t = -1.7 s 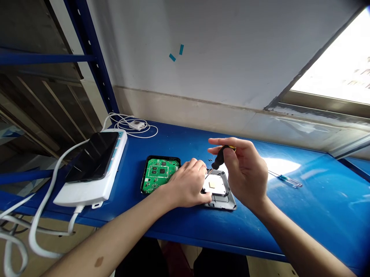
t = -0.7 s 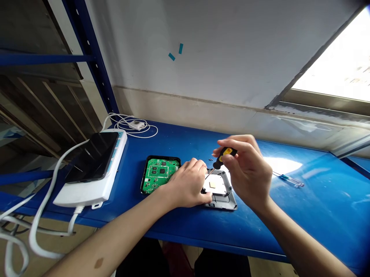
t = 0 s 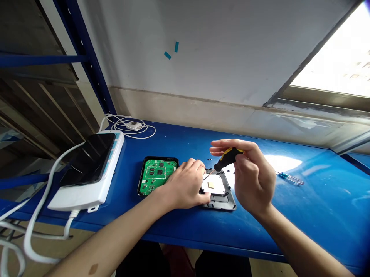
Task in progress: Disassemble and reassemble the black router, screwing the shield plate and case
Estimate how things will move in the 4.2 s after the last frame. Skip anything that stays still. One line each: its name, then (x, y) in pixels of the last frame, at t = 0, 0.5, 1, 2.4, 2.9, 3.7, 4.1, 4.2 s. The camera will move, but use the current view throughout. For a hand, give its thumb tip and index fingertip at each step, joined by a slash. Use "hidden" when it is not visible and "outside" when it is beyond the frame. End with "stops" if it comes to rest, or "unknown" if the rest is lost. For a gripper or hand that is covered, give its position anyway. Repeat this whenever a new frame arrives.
black and yellow screwdriver: (220, 165) (219, 165) (222, 164) (252, 152) (256, 155) (263, 155) stops
small black screw: hidden hidden hidden (236, 170) (246, 172) (258, 175) stops
right hand: (236, 151)/(221, 143) (224, 157)/(224, 146) (240, 155)/(234, 143) (266, 138)/(276, 128) (269, 142)/(274, 138) (276, 142)/(281, 137) stops

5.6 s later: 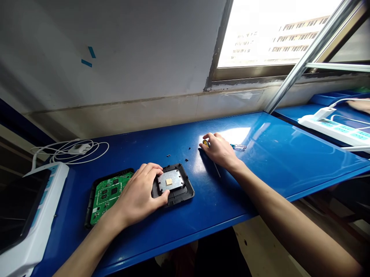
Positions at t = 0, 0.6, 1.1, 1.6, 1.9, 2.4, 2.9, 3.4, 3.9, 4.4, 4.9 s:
metal shield plate with thermal pad: (171, 181) (170, 181) (171, 179) (171, 175) (172, 174) (169, 174) (167, 171) (169, 168) (170, 174) (172, 178) (172, 177)
left hand: (166, 189)/(163, 177) (165, 189)/(164, 177) (164, 187)/(165, 172) (165, 178)/(167, 161) (168, 177)/(169, 162) (167, 178)/(165, 162) (166, 177)/(162, 158) (164, 176)/(160, 157) (169, 180)/(166, 162) (173, 184)/(169, 166) (174, 185)/(167, 172)
right hand: (200, 143)/(203, 139) (174, 194)/(170, 173) (175, 189)/(170, 170) (172, 184)/(171, 163) (174, 183)/(172, 161) (174, 185)/(170, 158) (175, 181)/(169, 158) (176, 178)/(170, 155) (172, 188)/(167, 162) (168, 191)/(162, 166) (170, 189)/(163, 164)

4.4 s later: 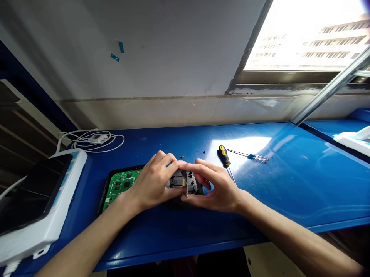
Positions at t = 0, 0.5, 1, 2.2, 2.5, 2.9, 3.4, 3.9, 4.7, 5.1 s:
metal shield plate with thermal pad: (187, 182) (187, 181) (182, 174) (183, 175) (182, 170) (182, 167) (183, 166) (184, 168) (187, 177) (186, 177)
left hand: (185, 188)/(183, 168) (188, 189)/(181, 174) (189, 187)/(183, 161) (188, 189)/(185, 163) (181, 183)/(180, 159) (177, 178)/(176, 157) (177, 176)/(176, 157) (177, 179)/(176, 159) (182, 185)/(181, 164) (181, 185)/(181, 164)
right hand: (183, 195)/(180, 168) (184, 193)/(180, 165) (181, 197)/(181, 157) (183, 185)/(181, 160) (186, 180)/(185, 157) (188, 179)/(187, 155) (190, 178)/(189, 155) (190, 180)/(190, 155) (189, 194)/(189, 162) (189, 195)/(188, 164)

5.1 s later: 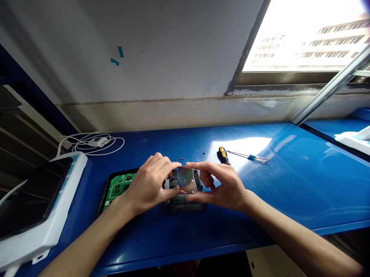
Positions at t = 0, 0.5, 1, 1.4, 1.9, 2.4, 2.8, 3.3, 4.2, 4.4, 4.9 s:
metal shield plate with thermal pad: (186, 179) (185, 169) (185, 167) (185, 168) (185, 169) (186, 170) (186, 170) (188, 177) (173, 177) (173, 178) (174, 180)
left hand: (181, 188)/(180, 167) (181, 176)/(176, 159) (183, 180)/(176, 155) (183, 181)/(178, 157) (182, 180)/(179, 156) (181, 180)/(179, 159) (180, 181)/(178, 160) (188, 186)/(181, 164) (185, 185)/(182, 164) (184, 187)/(183, 165) (186, 193)/(184, 168)
right hand: (189, 198)/(187, 166) (191, 186)/(191, 159) (194, 178)/(191, 152) (194, 181)/(193, 152) (195, 180)/(195, 152) (194, 179)/(195, 153) (194, 179)/(195, 153) (192, 199)/(188, 161) (185, 191)/(183, 167) (187, 183)/(184, 167) (190, 189)/(188, 173)

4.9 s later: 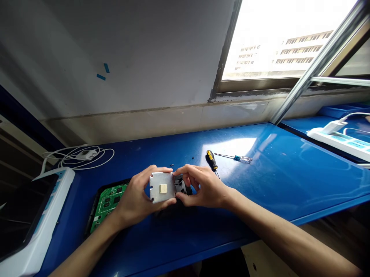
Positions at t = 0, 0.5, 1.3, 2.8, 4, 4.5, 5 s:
black and yellow screwdriver: (214, 165) (214, 165) (214, 165) (213, 165) (204, 150) (203, 150) (201, 155)
metal shield plate with thermal pad: (162, 187) (168, 185) (173, 189) (171, 194) stops
small black screw: hidden hidden hidden (190, 170) (188, 172) (187, 171) (184, 180)
left hand: (174, 198)/(172, 175) (175, 199)/(170, 173) (167, 197)/(168, 182) (171, 201)/(170, 185) (163, 188)/(167, 197) (166, 188)/(173, 193) (171, 193)/(178, 192)
right hand: (179, 195)/(176, 178) (182, 195)/(179, 177) (187, 195)/(183, 178) (206, 157)/(211, 153) (208, 141)/(216, 130) (206, 141)/(215, 131) (209, 143)/(214, 134)

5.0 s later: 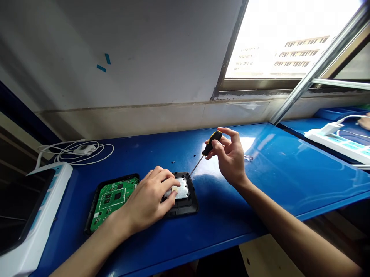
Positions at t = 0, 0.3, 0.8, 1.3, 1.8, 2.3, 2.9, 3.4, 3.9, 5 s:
black and yellow screwdriver: (206, 152) (202, 154) (198, 158) (199, 157) stops
small black screw: (189, 176) (185, 184) (179, 189) (181, 187) (184, 178) stops
left hand: (174, 189)/(180, 189) (177, 187)/(178, 184) (178, 190)/(180, 189) (176, 189)/(178, 189) (156, 169)/(158, 171) (156, 168)/(160, 169) (175, 187)/(182, 182) (176, 187)/(183, 183) (176, 188)/(184, 183) (176, 187)/(180, 185)
right hand: (214, 140)/(218, 132) (210, 141)/(212, 135) (206, 144)/(209, 137) (208, 143)/(210, 136) stops

